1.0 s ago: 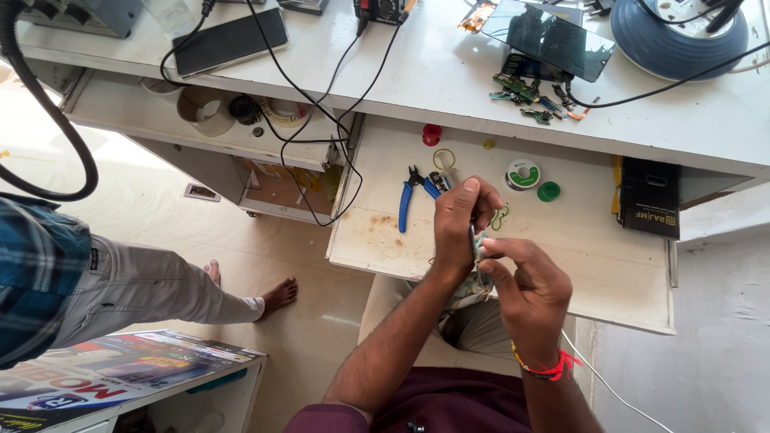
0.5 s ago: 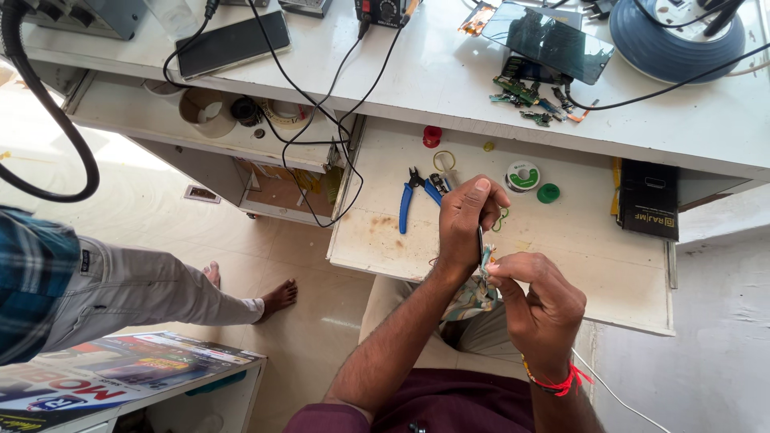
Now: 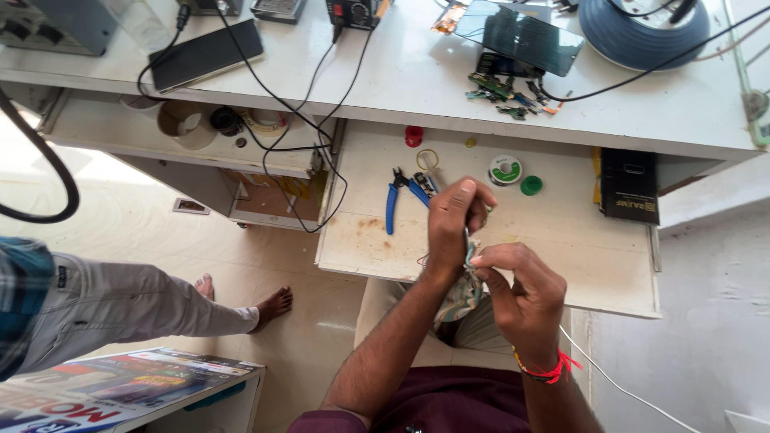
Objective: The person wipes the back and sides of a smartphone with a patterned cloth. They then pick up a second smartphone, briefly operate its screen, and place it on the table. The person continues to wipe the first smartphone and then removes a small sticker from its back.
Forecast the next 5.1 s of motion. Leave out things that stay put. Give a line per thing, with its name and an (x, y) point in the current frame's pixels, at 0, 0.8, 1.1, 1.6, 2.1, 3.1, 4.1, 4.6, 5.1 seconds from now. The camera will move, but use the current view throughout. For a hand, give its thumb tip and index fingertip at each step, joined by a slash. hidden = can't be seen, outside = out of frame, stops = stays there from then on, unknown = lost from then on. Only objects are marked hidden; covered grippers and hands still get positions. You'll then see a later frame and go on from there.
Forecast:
smartphone screen panel with orange flex cable: (466, 244) (458, 241) (496, 240) (504, 231) (494, 250) (496, 297) (509, 302) (507, 304) (500, 309)
patterned cloth: (461, 293) (497, 310) (498, 304) (514, 290) (541, 266) (544, 284) (558, 284) stops
left hand: (463, 182)/(487, 204) (403, 167)/(430, 192) (437, 194)/(473, 197) (492, 258)/(497, 245) (461, 253)/(483, 232) (515, 262)/(516, 249) (517, 267)/(515, 246) (514, 281)/(509, 240) (507, 282)/(502, 232)
right hand: (477, 264)/(477, 259) (537, 267)/(516, 253) (542, 249)/(534, 246) (518, 281)/(577, 217) (511, 242)/(514, 239) (537, 225)/(560, 202) (534, 262)/(540, 252) (521, 272)/(526, 262) (518, 266)/(526, 259)

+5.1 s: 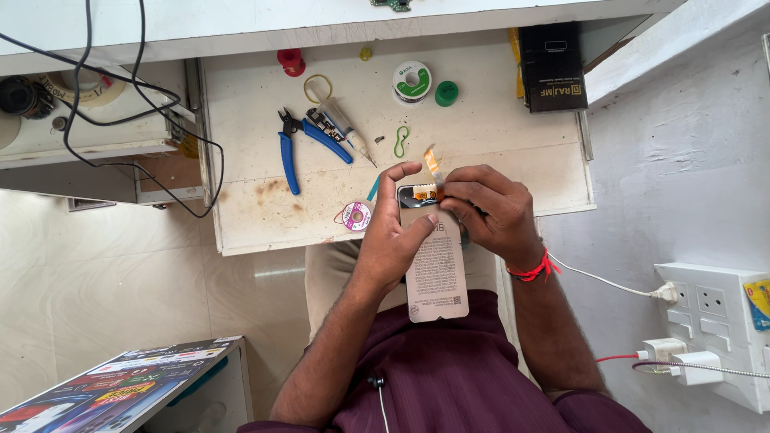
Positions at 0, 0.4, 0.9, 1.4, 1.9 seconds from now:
patterned cloth: (486, 211) (488, 208) (490, 204) (484, 220) (478, 231)
left hand: (434, 220)/(418, 164) (432, 227)/(422, 168) (445, 221)/(441, 178) (427, 195)/(445, 195) (434, 200)/(446, 194)
right hand: (442, 199)/(447, 191) (447, 208)/(450, 199) (462, 180)/(470, 181) (479, 167)/(476, 175) (470, 189)/(465, 193)

